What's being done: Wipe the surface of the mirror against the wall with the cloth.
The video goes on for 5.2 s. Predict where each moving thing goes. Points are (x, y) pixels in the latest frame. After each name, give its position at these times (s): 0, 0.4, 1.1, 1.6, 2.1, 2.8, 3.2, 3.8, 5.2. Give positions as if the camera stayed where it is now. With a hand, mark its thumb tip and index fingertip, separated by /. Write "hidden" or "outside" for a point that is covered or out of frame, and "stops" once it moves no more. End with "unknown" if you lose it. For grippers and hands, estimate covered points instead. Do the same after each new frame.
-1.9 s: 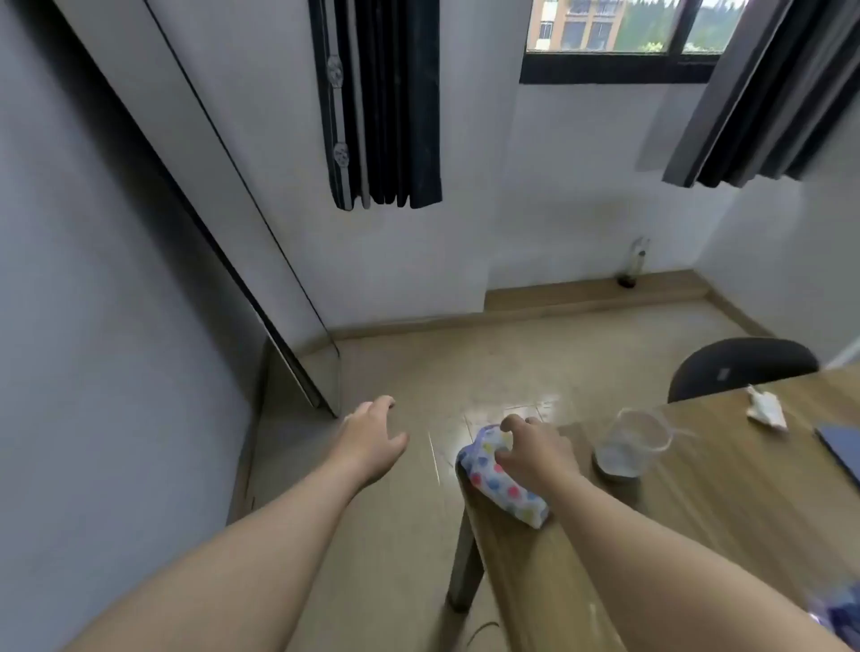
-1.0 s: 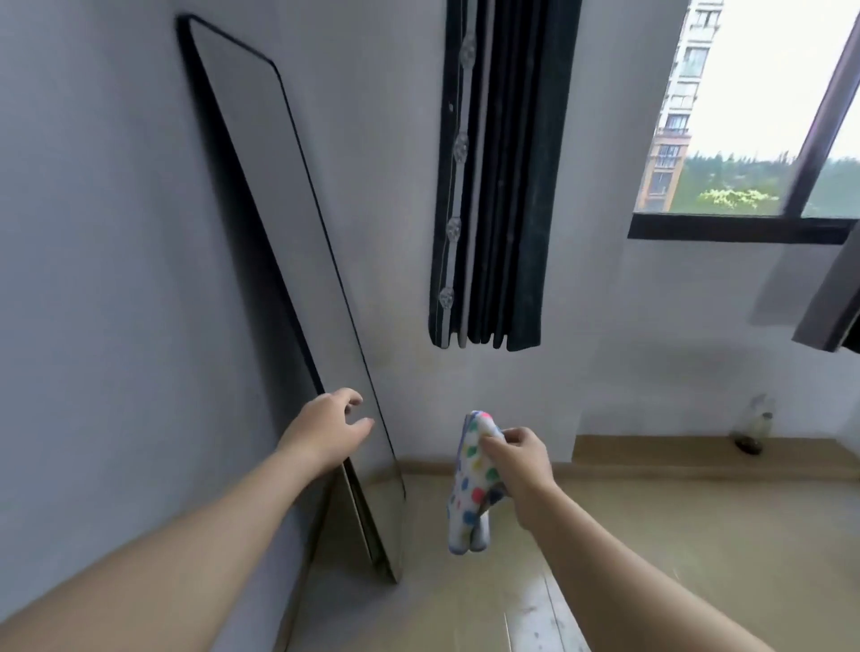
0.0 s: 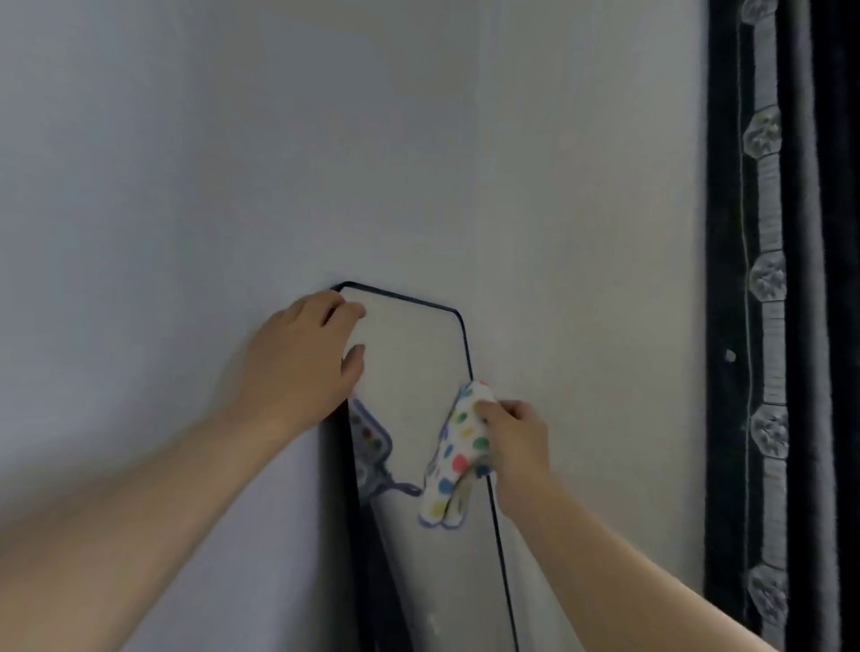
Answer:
white polka-dot cloth with blue trim: (457, 454) (385, 327) (364, 324) (361, 330) (400, 339) (411, 349) (400, 337) (430, 345) (450, 341)
left hand: (358, 346)/(349, 323) (342, 297)/(318, 265) (318, 305)/(322, 277) (320, 308)/(321, 282) (336, 302)/(323, 302) (350, 299)/(344, 307) (366, 306)/(351, 316) (387, 294)/(373, 300) (373, 290)/(367, 304)
right hand: (478, 400)/(483, 413) (388, 292)/(387, 302) (364, 312)/(357, 278) (360, 324)/(354, 289) (393, 319)/(391, 293) (400, 309)/(407, 300) (397, 301)/(398, 285) (432, 302)/(426, 303) (444, 311)/(450, 302)

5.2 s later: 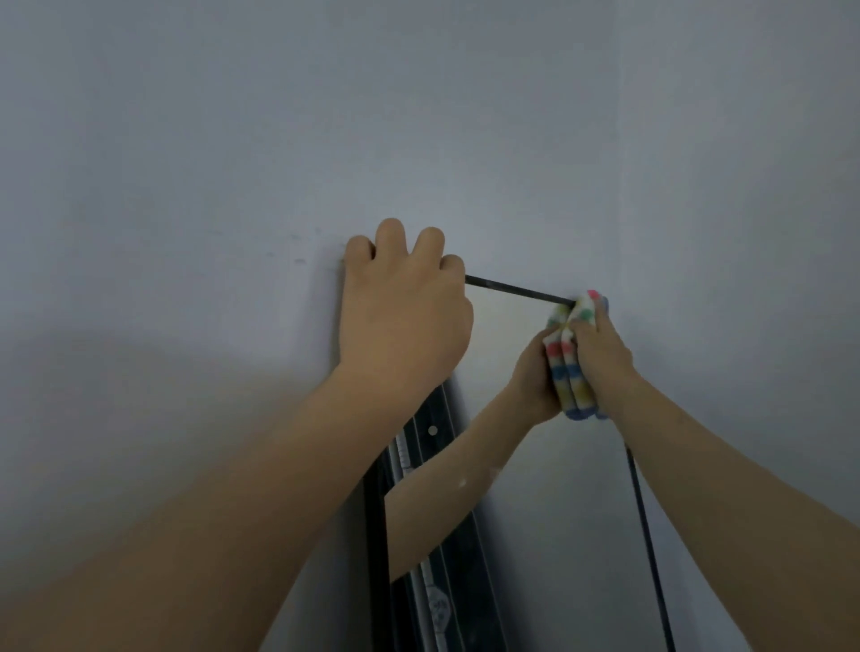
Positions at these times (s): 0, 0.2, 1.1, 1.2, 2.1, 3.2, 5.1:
white polka-dot cloth with blue trim: (580, 354) (552, 350) (545, 349) (522, 348) (449, 332) (438, 376) hidden
left hand: (434, 273)/(421, 294) (436, 269)/(421, 292) (440, 273)/(415, 287) (430, 277)/(409, 282) (350, 313)/(348, 274) (351, 318)/(341, 275) (429, 295)/(399, 298)
right hand: (570, 308)/(579, 295) (532, 313)/(541, 288) (534, 309)/(529, 283) (500, 307)/(495, 278) (432, 293)/(429, 242) (417, 387)/(410, 315) unknown

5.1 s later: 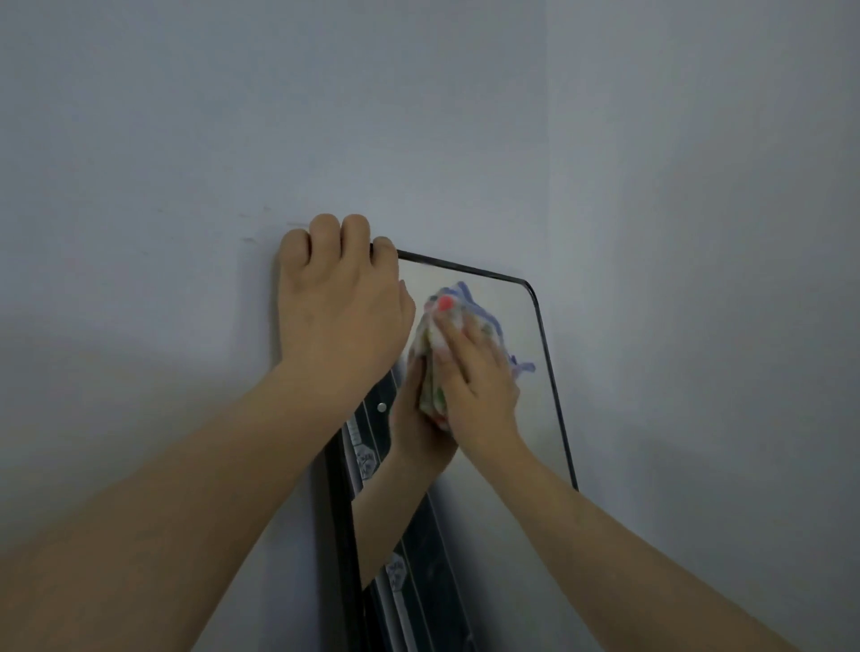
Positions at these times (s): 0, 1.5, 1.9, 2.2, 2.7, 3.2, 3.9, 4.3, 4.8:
white polka-dot cloth with blue trim: hidden hidden hidden hidden (496, 378) (474, 356) (431, 345) (401, 357) (407, 367)
left hand: (379, 272)/(350, 275) (379, 277)/(366, 284) (383, 270)/(368, 285) (380, 268)/(362, 278) (376, 269)/(362, 280) (355, 278)/(365, 237) (311, 272)/(308, 243) (311, 290)/(303, 248) (318, 307)/(306, 261)

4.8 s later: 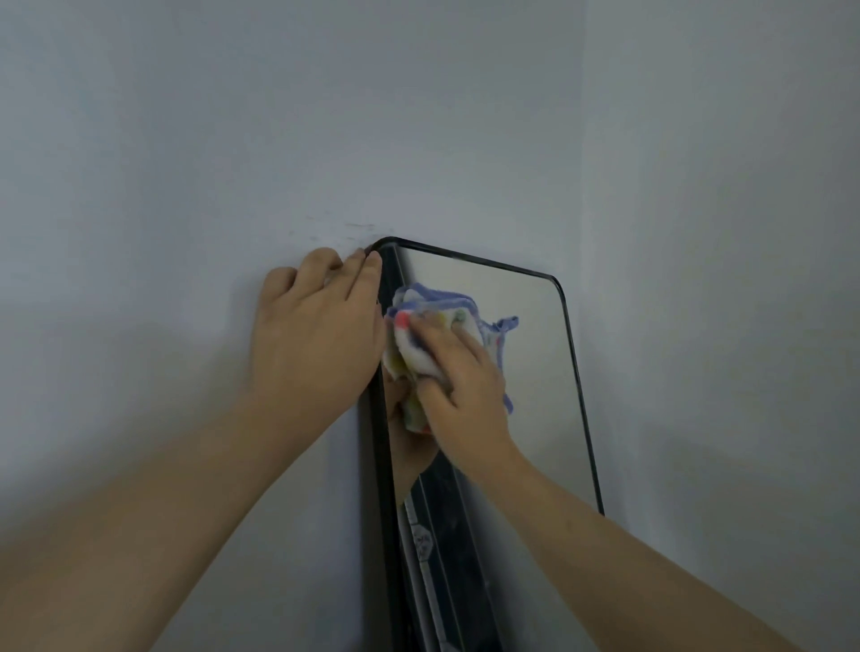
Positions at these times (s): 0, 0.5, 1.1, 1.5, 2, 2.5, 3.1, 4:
white polka-dot cloth with blue trim: (441, 348) (454, 367) (437, 356) (453, 356) (436, 370) (487, 401) (481, 379) (488, 335)
left hand: (369, 295)/(359, 256) (363, 301)/(358, 255) (372, 300)/(361, 255) (364, 292)/(358, 245) (364, 280)/(356, 250) (411, 280)/(388, 253) (416, 270)/(392, 257) (435, 275)/(401, 260)
right hand: (422, 366)/(405, 317) (430, 387)/(420, 334) (408, 367)/(397, 317) (439, 339)/(431, 297) (428, 336)/(409, 317) (496, 341)/(479, 330) (481, 347)/(480, 334) (479, 308)/(492, 284)

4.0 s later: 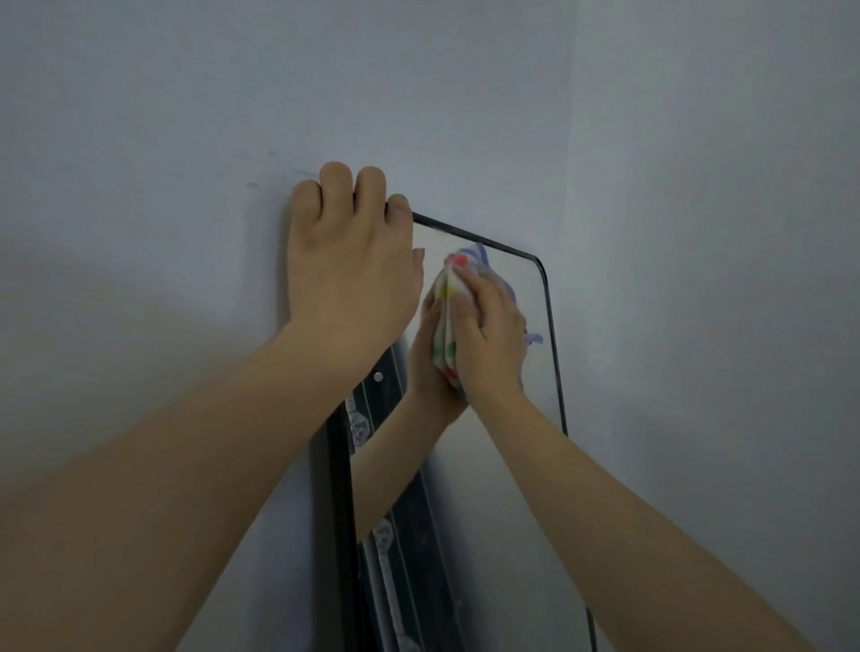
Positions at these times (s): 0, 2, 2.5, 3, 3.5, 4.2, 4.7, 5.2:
white polka-dot cloth with blue trim: (469, 319) hidden (534, 411) (474, 393) (469, 411) (429, 443) (440, 452) (446, 455)
left hand: (411, 244)/(370, 225) (393, 226)/(360, 215) (388, 226)/(357, 222) (335, 292)/(341, 204) (359, 439)/(347, 366) (359, 439)/(335, 412) (361, 446)/(341, 473) (364, 450)/(345, 477)

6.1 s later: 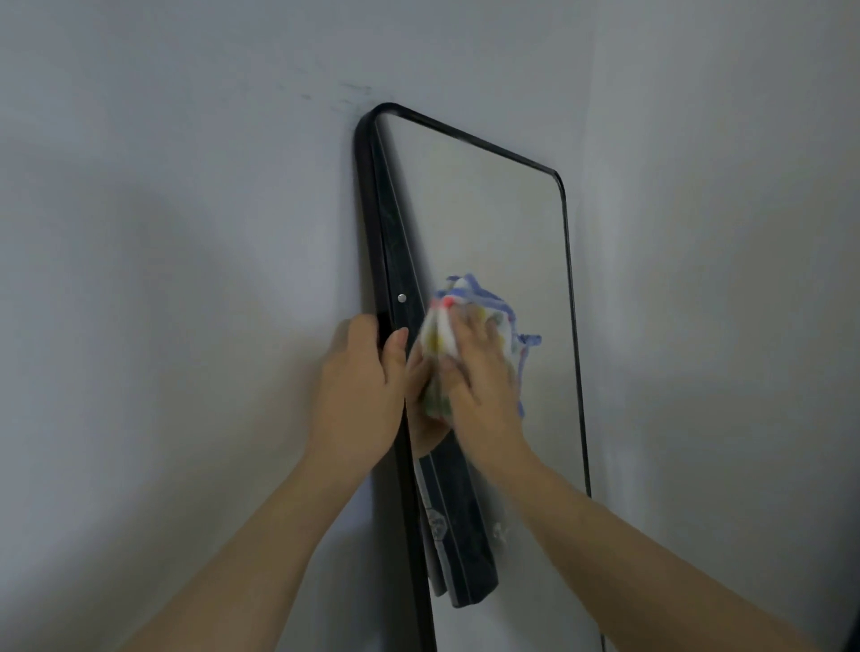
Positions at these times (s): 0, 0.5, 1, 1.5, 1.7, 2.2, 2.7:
white polka-dot cloth with blue trim: (472, 343) (473, 332) (448, 366) (472, 357) (460, 353) (482, 350) (475, 353)
right hand: (446, 347)/(453, 296) (461, 317)/(455, 288) (419, 377)/(407, 345) (442, 337)/(443, 324) (444, 344)/(441, 330) (462, 334)/(454, 324) (456, 347)/(450, 327)

